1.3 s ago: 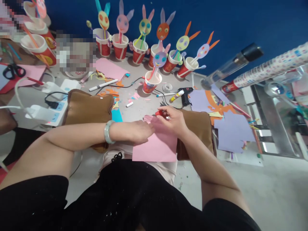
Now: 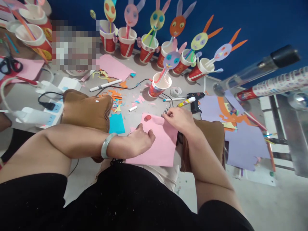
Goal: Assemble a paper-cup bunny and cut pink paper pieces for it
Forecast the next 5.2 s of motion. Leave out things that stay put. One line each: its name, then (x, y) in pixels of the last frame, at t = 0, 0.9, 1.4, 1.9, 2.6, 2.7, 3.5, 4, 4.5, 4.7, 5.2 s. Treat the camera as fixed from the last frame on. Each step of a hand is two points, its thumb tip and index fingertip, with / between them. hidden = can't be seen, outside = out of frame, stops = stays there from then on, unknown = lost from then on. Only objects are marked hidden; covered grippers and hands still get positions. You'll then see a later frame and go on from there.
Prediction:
pink paper sheet: (156, 142) (158, 144) (155, 139) (156, 141) (154, 141) (154, 141) (151, 136) (151, 138) stops
small red oval piece: (148, 118) (146, 123) (154, 113) (157, 113) (160, 112) (158, 113) (160, 114) (154, 117) stops
clear pen with black tip: (168, 112) (155, 124) (160, 112) (165, 112) (168, 111) (166, 111) (167, 112) (160, 116) (160, 115) (160, 115) (168, 111)
left hand: (139, 139)/(151, 132) (146, 139)/(150, 137) (155, 160)/(157, 155) (151, 166)/(157, 145) (151, 163)/(155, 143) (152, 163)/(157, 142) (147, 171)/(155, 146) (152, 146)/(155, 144) (151, 149)/(155, 133) (151, 150)/(154, 133) (147, 148)/(150, 131)
right hand: (162, 114)/(168, 118) (151, 124)/(145, 122) (152, 117)/(153, 114) (155, 116)/(156, 115) (157, 115)/(158, 112) (156, 116)/(157, 113) (157, 117)/(159, 114) (153, 120)/(153, 120) (150, 118)/(153, 119) (149, 117)/(152, 119) (158, 118)/(156, 109)

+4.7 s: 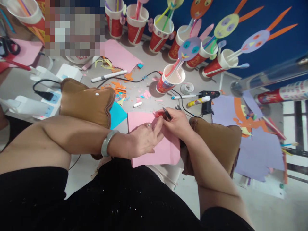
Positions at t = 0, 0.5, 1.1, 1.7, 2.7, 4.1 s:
clear pen with black tip: (167, 114) (177, 110) (196, 124) (184, 95) (166, 96) (183, 117)
left hand: (153, 150)/(158, 132) (149, 147)/(154, 130) (148, 148)/(152, 131) (149, 148)/(153, 133) (148, 147)/(153, 133) (146, 142)/(153, 132)
right hand: (155, 115)/(157, 117) (165, 116)/(163, 106) (191, 108)/(177, 104) (167, 104)/(165, 101) (157, 105)/(157, 107) (168, 114)/(171, 118)

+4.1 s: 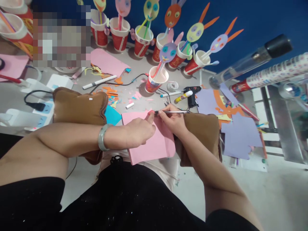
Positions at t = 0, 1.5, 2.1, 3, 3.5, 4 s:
clear pen with black tip: (172, 112) (157, 132) (174, 112) (146, 97) (153, 97) (168, 96)
left hand: (142, 140)/(148, 129) (146, 135)/(149, 130) (143, 136)/(149, 129) (143, 135)/(146, 132) stops
right hand: (158, 110)/(162, 114) (154, 123)/(148, 124) (162, 109)/(164, 112) (144, 106)/(146, 109) (149, 104)/(151, 107) (154, 101)/(159, 102)

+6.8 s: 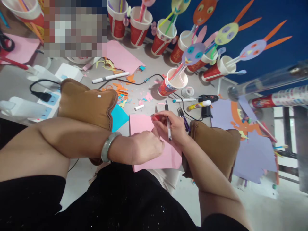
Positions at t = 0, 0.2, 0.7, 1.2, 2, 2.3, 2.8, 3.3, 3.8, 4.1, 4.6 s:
clear pen with black tip: (168, 122) (169, 121) (172, 120) (172, 119) (171, 120) (172, 120) (176, 120) (186, 121) (180, 128) (178, 129) (175, 131)
left hand: (152, 144)/(154, 144) (154, 146)/(156, 142) (150, 142)/(154, 142) (150, 142)/(153, 141) (152, 138)/(159, 131) (151, 138)/(155, 132) (146, 142)/(149, 136) (145, 144)/(146, 136) (146, 143)/(147, 135) (145, 143)/(147, 134) (145, 139)/(146, 133)
right hand: (154, 121)/(156, 115) (156, 123)/(157, 113) (158, 121)/(160, 112) (156, 122)/(159, 112) (156, 122)/(159, 112) (156, 122)/(159, 112) (166, 117)/(166, 110) (176, 116)/(172, 112) (168, 124)/(169, 125) (167, 124)/(167, 125) (165, 126)/(166, 127)

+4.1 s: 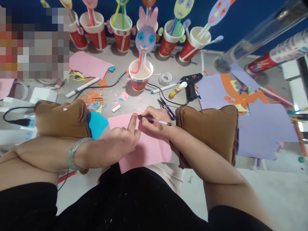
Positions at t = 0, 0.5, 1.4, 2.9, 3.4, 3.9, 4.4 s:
clear pen with black tip: (155, 121) (155, 123) (153, 130) (156, 115) (153, 105) (143, 95) (131, 104)
right hand: (144, 119)/(144, 120) (144, 121)/(145, 122) (140, 125)/(142, 128) (144, 117)/(143, 118) (140, 111)/(143, 111) (134, 108)/(135, 105) (130, 110)/(130, 111)

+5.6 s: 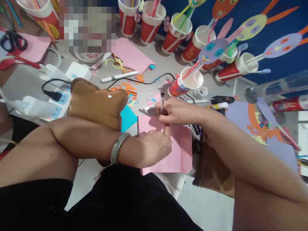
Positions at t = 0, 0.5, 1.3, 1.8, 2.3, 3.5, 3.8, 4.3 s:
small red oval piece: hidden (164, 121) (166, 120) (165, 120) (166, 120) (220, 119) (209, 115) (209, 115)
clear pen with black tip: (162, 105) (167, 102) (183, 105) (187, 109) (203, 112) (225, 127) (225, 130) (217, 124)
left hand: (159, 140)/(162, 137) (159, 141)/(161, 138) (158, 141)/(163, 137) (158, 140)/(163, 135) (156, 142)/(161, 136) (161, 152)/(165, 150) (159, 163)/(163, 153) (168, 171)/(168, 159)
right hand: (161, 117)/(166, 122) (163, 115)/(164, 119) (168, 115)/(171, 114) (169, 116)/(174, 116) (181, 112)/(183, 114) (216, 121)/(216, 117) (219, 124)/(218, 117) (225, 123)/(219, 116)

